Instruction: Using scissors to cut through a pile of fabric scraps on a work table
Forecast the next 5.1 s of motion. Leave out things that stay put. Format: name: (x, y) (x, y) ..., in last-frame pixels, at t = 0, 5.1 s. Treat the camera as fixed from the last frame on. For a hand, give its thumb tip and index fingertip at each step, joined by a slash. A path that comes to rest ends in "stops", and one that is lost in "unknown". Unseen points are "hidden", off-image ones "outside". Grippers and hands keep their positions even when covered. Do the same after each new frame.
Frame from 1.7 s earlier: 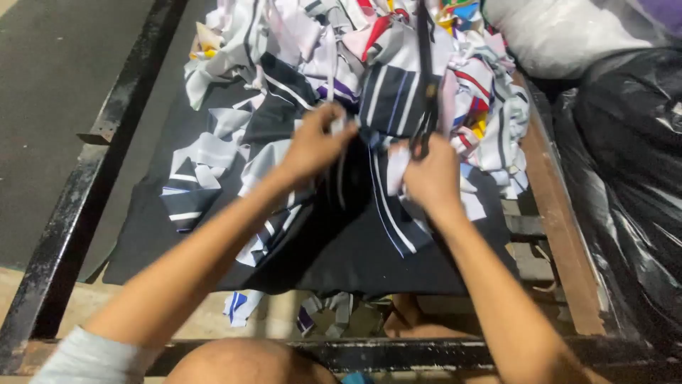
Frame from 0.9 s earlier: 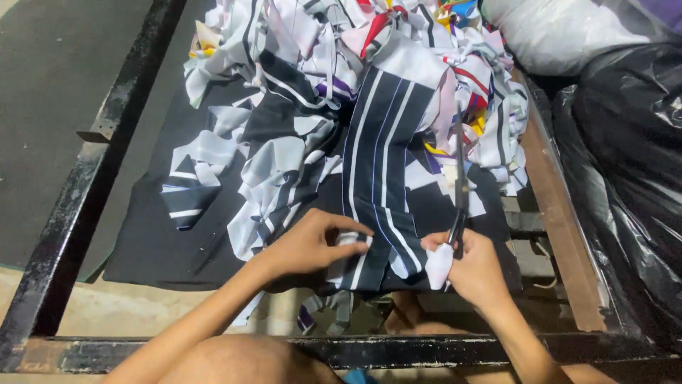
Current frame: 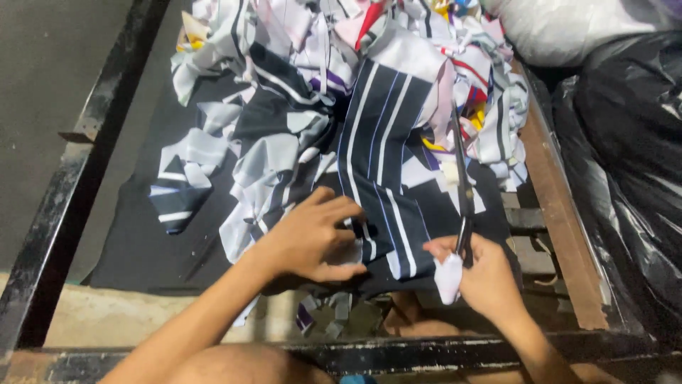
black-handled scissors: (465, 194) (406, 297)
navy fabric piece with white stripes: (382, 171) (363, 165)
left hand: (362, 271)/(343, 247) (351, 257)/(358, 252)
right hand: (434, 251)/(430, 248) (451, 363)/(423, 350)

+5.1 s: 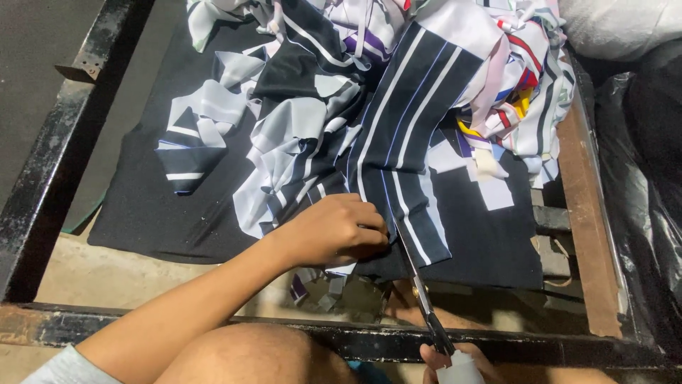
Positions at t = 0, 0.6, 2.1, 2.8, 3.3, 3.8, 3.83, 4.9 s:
black-handled scissors: (419, 290) (418, 287) hidden hidden (411, 271) (409, 268) (409, 267) (404, 259)
left hand: (375, 247)/(383, 243) (373, 246)/(383, 243) (387, 241)/(383, 239) (380, 223)/(374, 176) stops
right hand: (460, 362)/(430, 344) (460, 343)/(417, 344) unknown

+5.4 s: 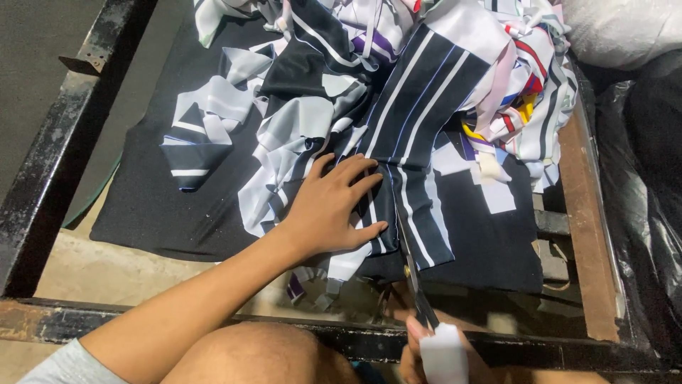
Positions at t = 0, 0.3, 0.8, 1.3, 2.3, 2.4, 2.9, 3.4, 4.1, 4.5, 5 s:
black-handled scissors: (411, 272) (459, 277) (489, 208) (508, 197) (464, 278) (435, 291) (422, 262) (414, 254) (411, 246) stops
navy fabric piece with white stripes: (404, 151) (407, 152) (407, 160) (419, 157) (419, 162) (418, 162) (411, 159) stops
left hand: (384, 224)/(379, 175) (385, 224)/(384, 179) (414, 151)/(409, 108) (422, 203)/(408, 139) (408, 227)/(399, 163) (407, 230)/(397, 165) (401, 225)/(392, 160) stops
right hand: (449, 336)/(427, 348) (477, 335)/(461, 349) (454, 261)/(448, 266) (456, 259)/(456, 250) (493, 319)/(487, 337) (468, 338)/(457, 342) (440, 308)/(436, 327) (412, 296)/(408, 360) (419, 290)/(402, 314) (409, 291)/(408, 355) (406, 287)/(405, 345)

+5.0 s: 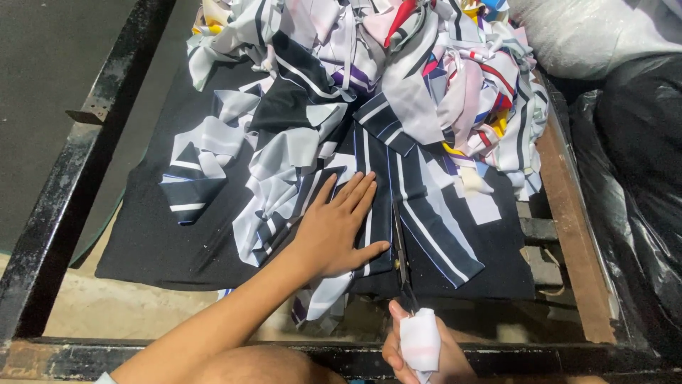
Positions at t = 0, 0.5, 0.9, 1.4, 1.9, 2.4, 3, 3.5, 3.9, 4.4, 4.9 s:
black-handled scissors: (402, 263) (400, 264) (401, 264) (403, 264) (400, 263) (400, 257) (400, 259) (401, 249) (400, 248) stops
right hand: (401, 304)/(401, 362) (400, 305)/(403, 341) (400, 304)/(410, 349) (403, 306)/(416, 341) (395, 303)/(398, 368) (402, 296)/(408, 335) (404, 304)/(408, 339) (403, 286)/(400, 340) (398, 291)/(404, 324) (403, 281)/(410, 324) (400, 278)/(407, 320)

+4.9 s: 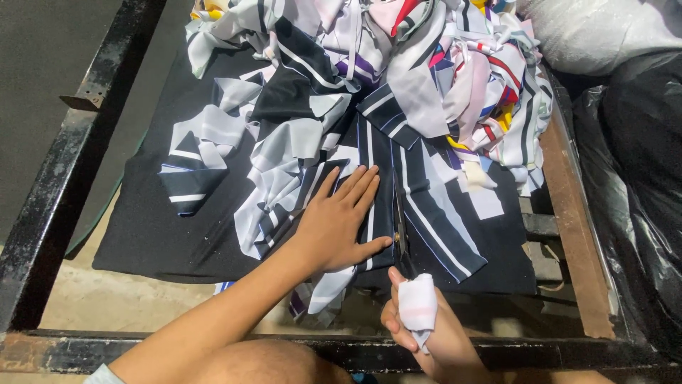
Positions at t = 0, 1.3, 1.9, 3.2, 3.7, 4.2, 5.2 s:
black-handled scissors: (401, 237) (400, 222) (398, 218) (396, 210) (396, 203) (505, 229) (445, 157)
navy fabric piece with white stripes: (395, 172) (394, 173) (393, 172) (393, 173) (394, 172) (402, 170) (388, 196)
left hand: (390, 240)/(377, 177) (390, 241)/(377, 178) (389, 241)/(376, 178) (388, 242)/(376, 179) (389, 242)/(377, 179) (394, 224)/(386, 186) (366, 195)/(361, 185)
right hand: (402, 272)/(409, 313) (396, 255)/(408, 289) (395, 253)/(381, 261) (393, 242)/(395, 260) (394, 236)/(383, 240) (477, 277)/(462, 278) (402, 208)/(406, 207)

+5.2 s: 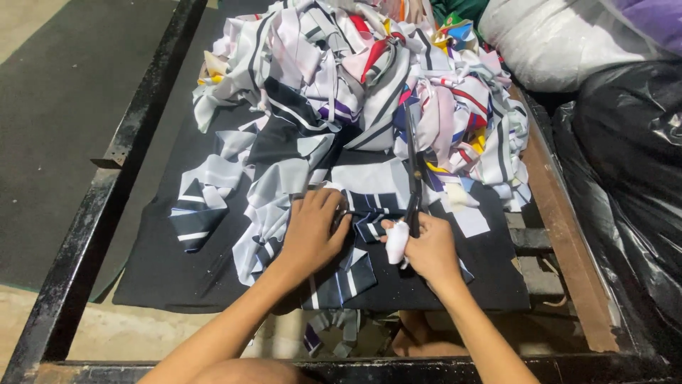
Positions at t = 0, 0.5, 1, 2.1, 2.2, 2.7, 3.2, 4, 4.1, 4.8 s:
black-handled scissors: (413, 179) (473, 50) (588, 13) (487, 207) (487, 208) (482, 208) (484, 210) (453, 224) (464, 213) (443, 176)
navy fabric piece with white stripes: (368, 219) (386, 147) (405, 82) (400, 224) (401, 224) (406, 233) (406, 224) (393, 232) (395, 233) (386, 229)
left hand: (348, 220)/(344, 211) (384, 103)/(374, 82) outside (375, 142)/(374, 120) (372, 126)/(362, 117) (422, 243)/(408, 208) (411, 237)/(415, 185) (387, 282)/(380, 204) (394, 265)/(373, 194) (390, 262)/(392, 218)
right hand: (379, 228)/(384, 228) (424, 103)/(427, 109) (594, 2)/outside (445, 255)/(452, 259) (445, 255)/(453, 260) (447, 255)/(456, 266) (452, 254)/(461, 270) (446, 273)/(461, 292) (445, 263)/(466, 289) (416, 220)/(420, 215)

